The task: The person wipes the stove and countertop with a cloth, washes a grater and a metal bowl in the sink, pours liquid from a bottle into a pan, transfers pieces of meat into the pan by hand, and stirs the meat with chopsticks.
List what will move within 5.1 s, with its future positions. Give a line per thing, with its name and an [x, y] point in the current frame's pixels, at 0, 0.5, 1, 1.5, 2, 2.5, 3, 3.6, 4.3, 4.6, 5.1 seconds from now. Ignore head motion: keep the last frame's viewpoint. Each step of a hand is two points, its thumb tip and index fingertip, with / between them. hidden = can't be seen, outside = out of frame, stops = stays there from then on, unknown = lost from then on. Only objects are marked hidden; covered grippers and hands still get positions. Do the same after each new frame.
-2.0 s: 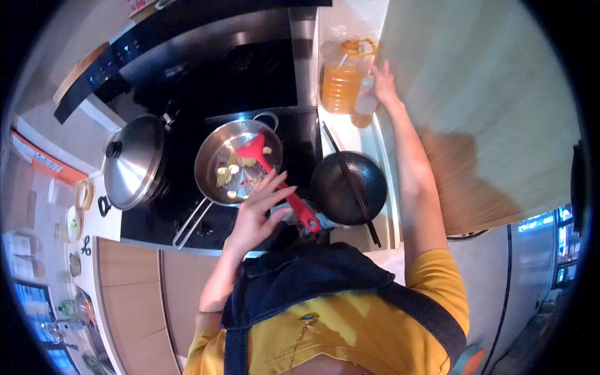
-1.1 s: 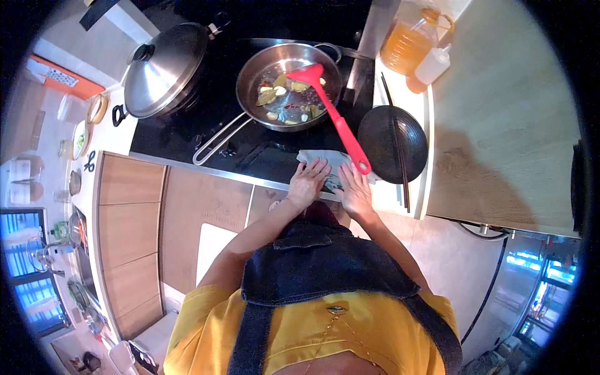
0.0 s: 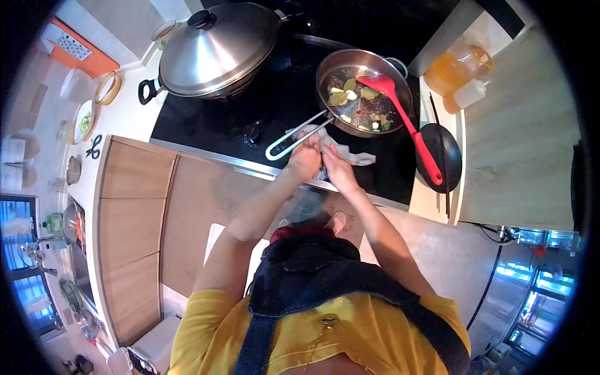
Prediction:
grey cleaning cloth: [328, 147] [292, 119] [276, 116] [303, 68] [304, 45] [286, 76] [256, 102] [299, 41] [300, 76] [251, 96] [174, 113]
left hand: [318, 157]/[314, 138] [283, 177]/[283, 156] [285, 136]/[295, 124] [304, 80]/[314, 69] [307, 48]/[297, 34] [293, 82]/[287, 71] [262, 108]/[261, 103] [288, 40]/[290, 37] [304, 93]/[307, 82] [254, 114]/[260, 102] [182, 117]/[185, 106]
right hand: [324, 157]/[323, 144] [299, 125]/[289, 119] [295, 147]/[293, 140] [334, 177]/[331, 165] [334, 178]/[330, 164] stops

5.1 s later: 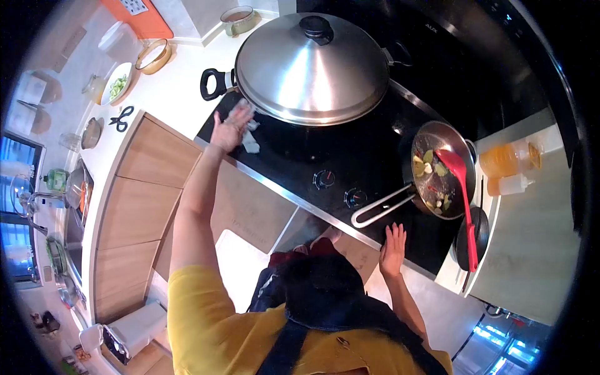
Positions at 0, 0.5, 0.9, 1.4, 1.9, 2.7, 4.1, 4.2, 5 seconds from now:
grey cleaning cloth: [242, 124] [235, 116] [289, 162] [302, 175] [396, 223] [427, 244] [398, 227] stops
red spatula: [467, 202] [467, 202] [467, 202] [467, 202] [467, 202] [463, 199] [493, 200] [491, 185] [487, 222]
left hand: [244, 127]/[251, 115] [238, 119]/[235, 108] [309, 183]/[298, 159] [311, 185]/[303, 178] [402, 239]/[403, 229] [419, 257]/[425, 254] [392, 234]/[393, 230] stops
right hand: [388, 244]/[389, 227] [388, 243]/[391, 228] [390, 244]/[391, 230] [399, 242]/[401, 235] [429, 252]/[429, 245] [476, 244]/[482, 238] [511, 229]/[513, 225] [507, 220]/[509, 216] [511, 248]/[511, 246]

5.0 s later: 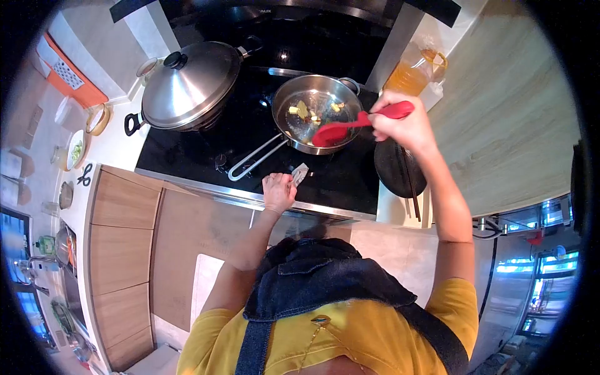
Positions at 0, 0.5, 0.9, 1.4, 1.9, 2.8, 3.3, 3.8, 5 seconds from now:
grey cleaning cloth: [296, 176] [296, 175] [296, 176] [296, 175] [296, 175] [296, 176] [296, 175] [295, 176] [329, 186]
red spatula: [358, 122] [340, 112] [338, 130] [365, 124] [368, 117] [363, 144] [354, 130] [366, 105] [377, 76]
left hand: [293, 186]/[291, 180] [293, 185]/[290, 179] [294, 185]/[291, 180] [293, 184]/[290, 179] [293, 184]/[291, 179] [294, 184]/[291, 180] [294, 184]/[291, 179] [294, 184]/[291, 178] [324, 194]/[325, 184]
right hand: [372, 118]/[375, 118] [359, 130]/[362, 122] [365, 153]/[364, 144] [386, 142]/[390, 134] [380, 134]/[383, 130] [380, 170]/[383, 161] [380, 157]/[379, 150] [407, 109]/[405, 100] [397, 55]/[404, 56]

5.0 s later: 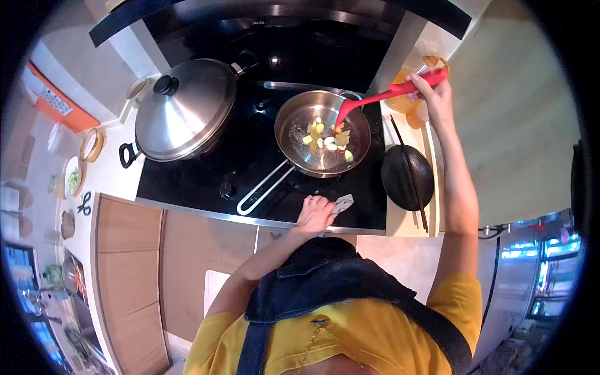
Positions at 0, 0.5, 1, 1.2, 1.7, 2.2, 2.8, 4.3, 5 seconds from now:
grey cleaning cloth: [337, 205] [353, 204] [339, 205] [339, 205] [339, 205] [341, 200] [313, 208] [146, 155] [164, 95]
red spatula: [384, 95] [397, 146] [391, 172] [402, 174] [419, 170] [410, 182] stops
left hand: [334, 216]/[334, 206] [352, 218]/[356, 201] [401, 202]/[400, 197] [403, 188]/[404, 185] [398, 185]/[389, 180] [338, 214]/[337, 200] [289, 227]/[299, 218] [127, 183]/[126, 175] [107, 182]/[108, 176]
right hand: [410, 76]/[416, 75] [444, 166]/[442, 166] [433, 208]/[422, 203] [432, 214]/[420, 208] [434, 205]/[423, 198] [350, 212]/[349, 203] [313, 219]/[312, 209] [136, 149]/[137, 141] [155, 94]/[156, 87]

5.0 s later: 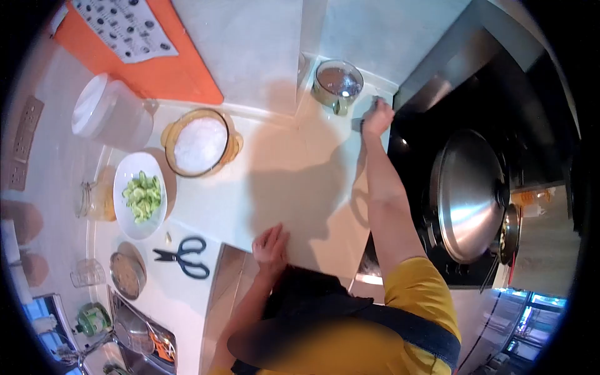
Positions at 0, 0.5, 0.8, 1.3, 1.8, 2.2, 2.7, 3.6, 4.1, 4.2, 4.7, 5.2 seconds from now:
grey cleaning cloth: [373, 112] [383, 102] [343, 175] [403, 187] [398, 145] [407, 203] [408, 163] [331, 197] [229, 184] [225, 185] [188, 218] [162, 283]
black scissors: [181, 257] [181, 257] [181, 257] [181, 257] [181, 257] [181, 257] [181, 257] [181, 257] [179, 258] [179, 258] [160, 269] [169, 255]
left hand: [280, 242]/[285, 233] [281, 243]/[286, 233] [282, 242]/[287, 233] [283, 241]/[288, 233] [283, 244]/[289, 235] [284, 242]/[290, 233] [285, 245]/[290, 235] [291, 242]/[296, 230] [198, 272]/[185, 271] [192, 271]/[178, 271] [169, 284]/[170, 282] [175, 265]/[173, 266]
right hand: [375, 109]/[378, 100] [380, 100]/[382, 96] [343, 176]/[342, 169] [395, 172]/[409, 178] [395, 152]/[398, 140] [400, 190]/[414, 196] [393, 157]/[411, 155] [327, 212]/[331, 196] [221, 209]/[220, 193] [217, 209]/[215, 194] [188, 236]/[178, 228] [170, 294]/[158, 290]

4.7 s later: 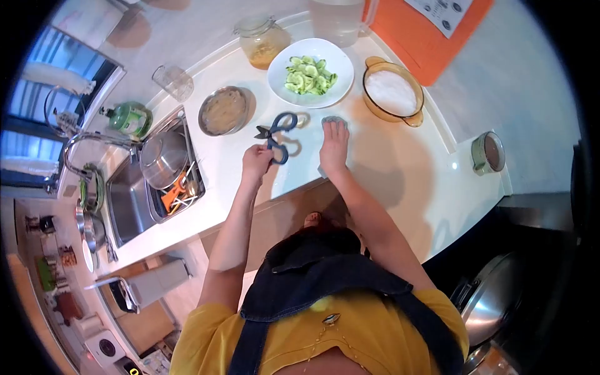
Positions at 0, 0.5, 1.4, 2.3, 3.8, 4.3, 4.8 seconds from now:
grey cleaning cloth: [333, 126] [246, 148] [174, 227] [114, 248] [113, 192] [107, 193] [115, 198]
black scissors: [272, 135] [291, 133] [283, 136] stops
left hand: [272, 152]/[271, 151] [292, 144]/[286, 144] [200, 233]/[205, 230] [120, 256]/[123, 254] [109, 182]/[110, 182] [106, 185]/[107, 191] [108, 189]/[111, 195]
right hand: [329, 137]/[328, 124] [253, 160]/[245, 148] [178, 231]/[173, 227] [114, 247]/[112, 245] [102, 173]/[110, 166] [98, 177]/[100, 173] [120, 201]/[122, 199]

